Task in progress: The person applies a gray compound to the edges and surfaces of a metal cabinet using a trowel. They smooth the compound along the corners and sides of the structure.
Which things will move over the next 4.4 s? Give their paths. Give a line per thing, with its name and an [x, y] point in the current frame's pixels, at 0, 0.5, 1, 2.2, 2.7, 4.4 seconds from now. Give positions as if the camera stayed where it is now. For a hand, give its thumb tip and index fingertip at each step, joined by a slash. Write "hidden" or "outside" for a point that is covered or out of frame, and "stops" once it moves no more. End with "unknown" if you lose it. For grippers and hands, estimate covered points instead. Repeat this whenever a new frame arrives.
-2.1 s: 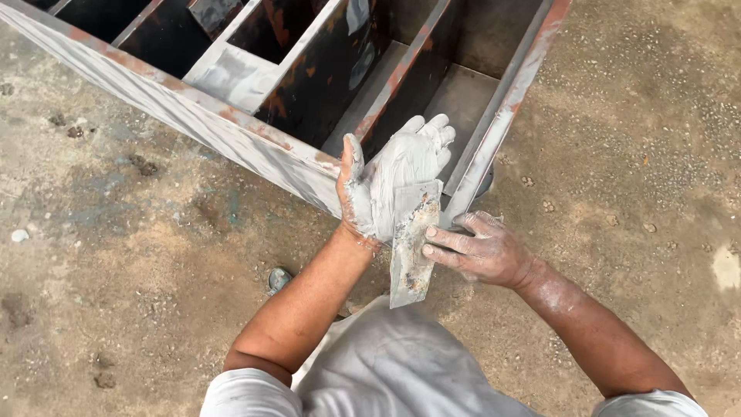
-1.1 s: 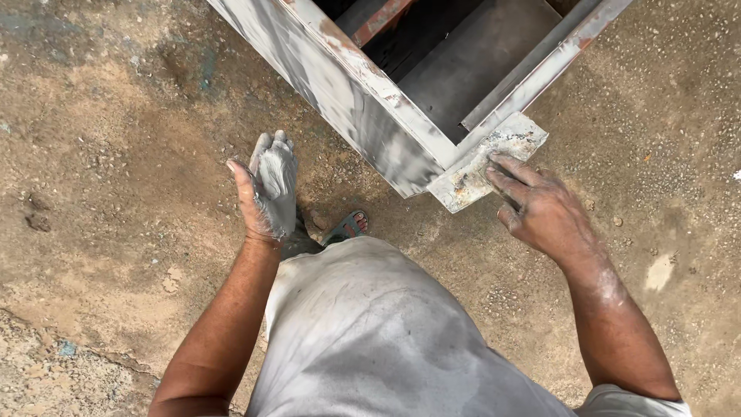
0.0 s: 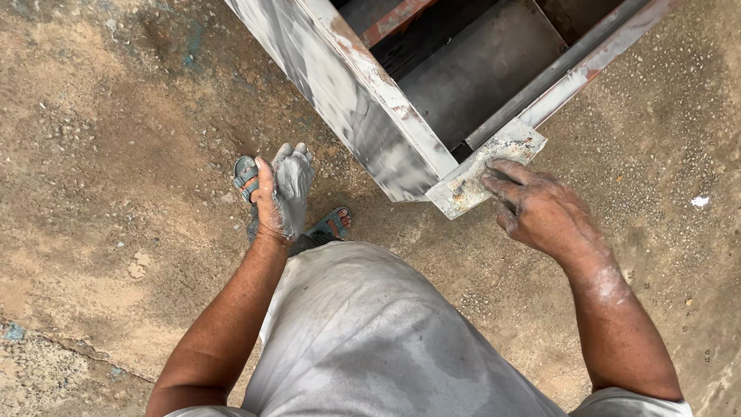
metal putty trowel: [487, 170] [638, 113] [584, 207] [360, 232] [407, 187] [316, 202]
left hand: [254, 163]/[289, 145] [243, 148]/[281, 129] [290, 114]/[366, 113] [317, 142]/[330, 155] [307, 156]/[318, 168] [298, 150]/[356, 110]
right hand: [498, 216]/[484, 183] [605, 135]/[609, 117] [558, 240]/[562, 201] [340, 251]/[359, 239] [380, 188]/[397, 187] [299, 205]/[319, 195]

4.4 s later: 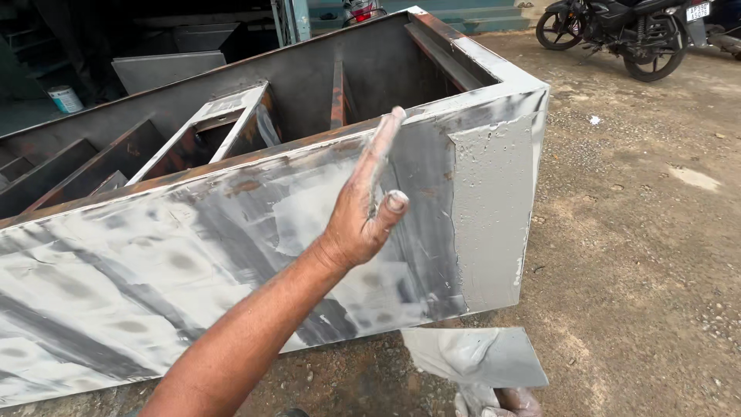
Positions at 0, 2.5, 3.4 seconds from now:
metal putty trowel: [475, 364] [529, 180] [579, 130]
left hand: [390, 208]/[386, 133] [337, 49]/[324, 36] [352, 54]/[340, 2]
right hand: [469, 398]/[466, 351] [577, 201]/[538, 204] [601, 167]/[562, 151]

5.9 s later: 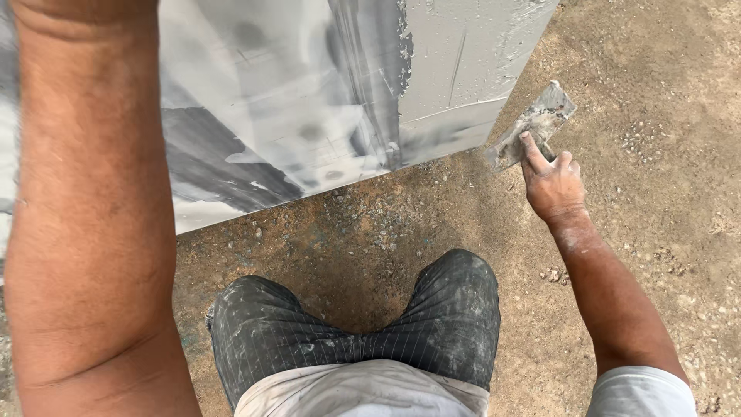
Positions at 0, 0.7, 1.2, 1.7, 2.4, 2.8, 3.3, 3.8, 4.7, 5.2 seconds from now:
metal putty trowel: [531, 127] [389, 258] [415, 114] [605, 62] [435, 299] [397, 255] [441, 120] [414, 68] outside [698, 28]
left hand: [291, 34]/outside [318, 180]/[396, 166] [298, 218]/[355, 209] [293, 222]/[350, 204] [361, 165]/[409, 157] [321, 189]/[392, 171] [198, 202]/[292, 152] [303, 219]/[363, 205] [349, 201]/[393, 200] [333, 200]/[378, 185]
right hand: [539, 172]/[522, 151] [432, 281]/[401, 265] [457, 151]/[421, 132] [590, 129]/[595, 79] [466, 323]/[450, 283] [432, 284]/[403, 261] [464, 161]/[446, 129] [461, 120]/[421, 96] outside [649, 115]/[677, 43]

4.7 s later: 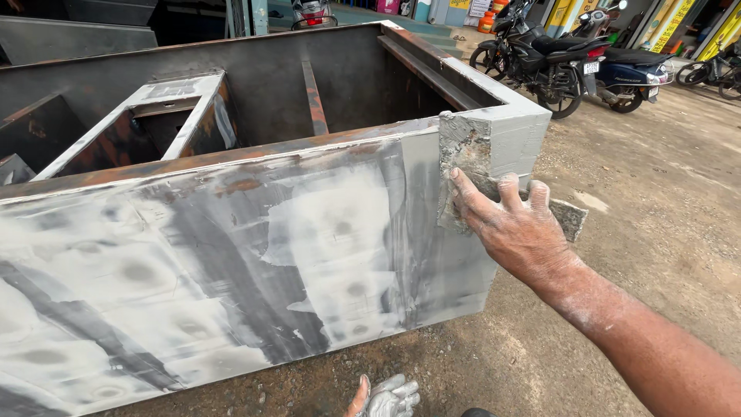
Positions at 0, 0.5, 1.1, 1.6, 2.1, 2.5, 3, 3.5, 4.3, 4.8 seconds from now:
metal putty trowel: [469, 174] [592, 236] [415, 365] [386, 398] [403, 179] [650, 140] [607, 147] [390, 345] [470, 353] [451, 337]
left hand: [373, 352]/[409, 356] [366, 345]/[399, 337] [358, 311]/[402, 302] [285, 334]/[353, 298] [318, 350]/[365, 343] [314, 354]/[360, 353] [325, 355]/[371, 358] [282, 384]/[323, 366] [315, 383]/[338, 390] [299, 415]/outside
right hand: [491, 215]/[464, 192] [586, 283]/[584, 243] [454, 408]/[438, 376] outside/[397, 403] [435, 212]/[407, 190] [649, 175]/[644, 140] [572, 157]/[564, 158] [378, 380]/[371, 367] [469, 393]/[468, 354] [445, 358]/[444, 333]

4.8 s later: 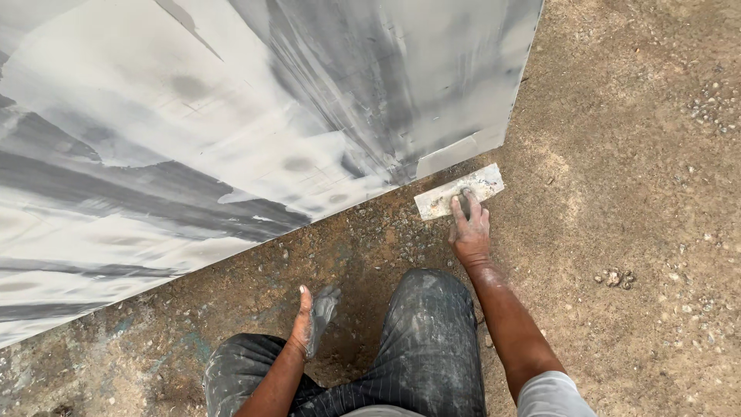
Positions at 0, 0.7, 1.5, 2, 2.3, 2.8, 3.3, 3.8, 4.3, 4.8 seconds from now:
metal putty trowel: [460, 193] [407, 189] [583, 137] [431, 268] [386, 298] [423, 351] hidden hidden [170, 288] [377, 208]
left hand: [300, 293]/[330, 293] [334, 269]/[365, 271] [342, 271]/[376, 273] [332, 256]/[357, 253] [321, 311]/[335, 308] [295, 356]/[332, 352] [468, 340]/[521, 368] unknown
right hand: [453, 216]/[449, 192] [441, 213]/[420, 199] [575, 181]/[559, 152] [436, 302]/[430, 254] [407, 326]/[389, 289] [422, 368]/[420, 335] unknown

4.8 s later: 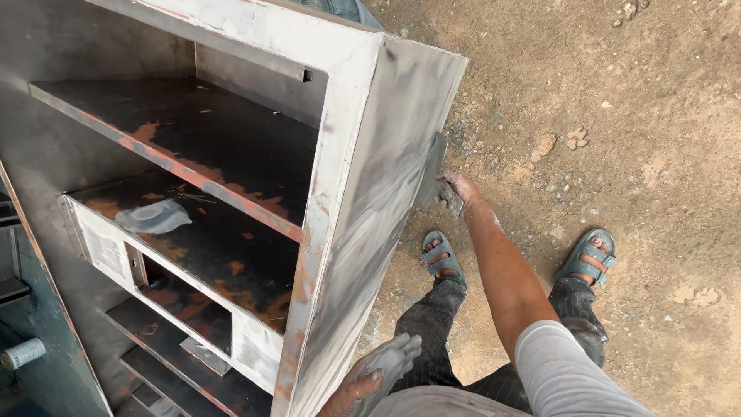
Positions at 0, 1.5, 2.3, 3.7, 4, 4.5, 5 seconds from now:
metal putty trowel: [434, 174] hidden outside outside outside outside outside
left hand: [374, 359]/[408, 318] outside outside outside/[5, 18] outside/[44, 31] outside/[43, 22] outside/[81, 35]
right hand: [441, 174]/[437, 178] outside outside outside outside outside outside

